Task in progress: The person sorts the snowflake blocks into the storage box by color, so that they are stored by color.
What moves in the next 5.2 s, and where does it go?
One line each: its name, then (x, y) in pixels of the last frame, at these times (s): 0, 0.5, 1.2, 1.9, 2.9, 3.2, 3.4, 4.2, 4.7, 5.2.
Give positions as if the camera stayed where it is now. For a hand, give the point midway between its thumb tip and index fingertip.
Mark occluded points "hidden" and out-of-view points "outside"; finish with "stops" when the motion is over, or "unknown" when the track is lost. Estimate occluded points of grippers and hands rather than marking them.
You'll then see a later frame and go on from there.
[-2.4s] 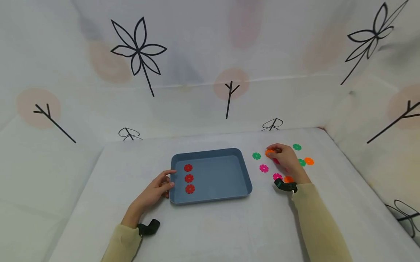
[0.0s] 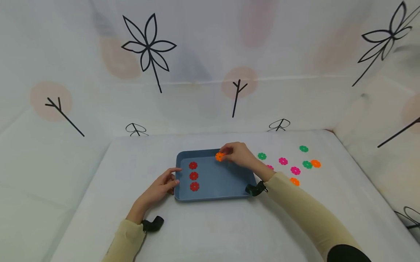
orange snowflake block: (220, 156) (209, 161) (206, 164) stops
right hand: (227, 157) (216, 161) (213, 164) (212, 165) (231, 154) (245, 152) (257, 153) (301, 177) (302, 181) (301, 182)

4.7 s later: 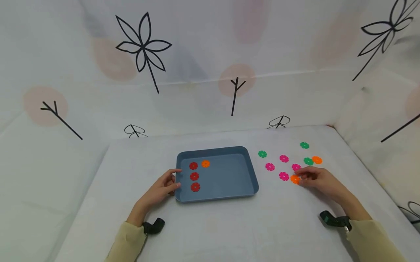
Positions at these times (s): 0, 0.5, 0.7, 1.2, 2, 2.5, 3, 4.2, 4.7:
orange snowflake block: (296, 180) (296, 179) (296, 179) (298, 178) (299, 177) (282, 173) (262, 165) (222, 163) (215, 167)
right hand: (303, 179) (302, 179) (302, 179) (303, 179) (306, 174) (289, 172) (269, 163) (226, 162) (221, 165)

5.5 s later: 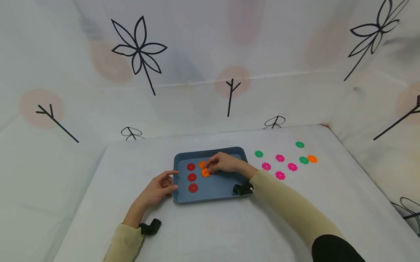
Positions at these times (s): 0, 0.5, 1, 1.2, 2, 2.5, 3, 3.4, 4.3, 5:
right hand: (212, 171) (212, 171) (212, 171) (212, 171) (213, 171) (219, 158) (257, 146) (292, 146) (323, 157) (320, 159)

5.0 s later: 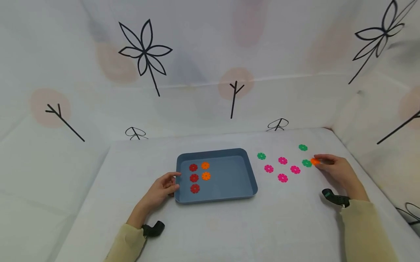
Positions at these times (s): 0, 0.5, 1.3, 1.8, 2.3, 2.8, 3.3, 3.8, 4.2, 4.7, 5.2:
orange snowflake block: (315, 162) (316, 161) (319, 161) (321, 162) (320, 162) (316, 159) (291, 156) (262, 159) (240, 165) (219, 178) (217, 193)
right hand: (323, 162) (323, 162) (325, 160) (325, 161) (326, 158) (323, 156) (299, 153) (269, 157) (246, 164) (225, 177) (222, 191)

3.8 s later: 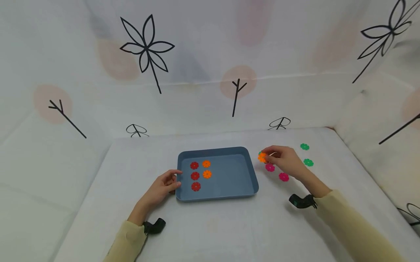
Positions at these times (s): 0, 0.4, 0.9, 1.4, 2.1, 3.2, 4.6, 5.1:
orange snowflake block: (263, 158) (241, 164) (220, 177) (218, 192) (211, 185) stops
right hand: (270, 156) (247, 163) (226, 175) (223, 190) (217, 183) (215, 182) (254, 149) (267, 151)

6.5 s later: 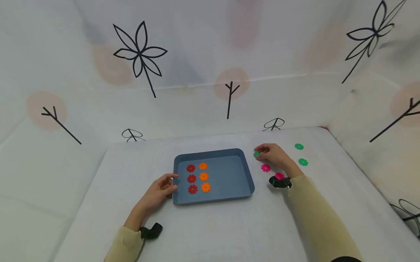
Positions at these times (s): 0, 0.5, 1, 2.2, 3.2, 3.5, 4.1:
green snowflake block: (257, 154) (258, 154) (259, 154) (256, 150) (236, 145) (229, 147) (218, 154)
right hand: (262, 154) (263, 155) (263, 156) (264, 147) (244, 143) (237, 145) (225, 152)

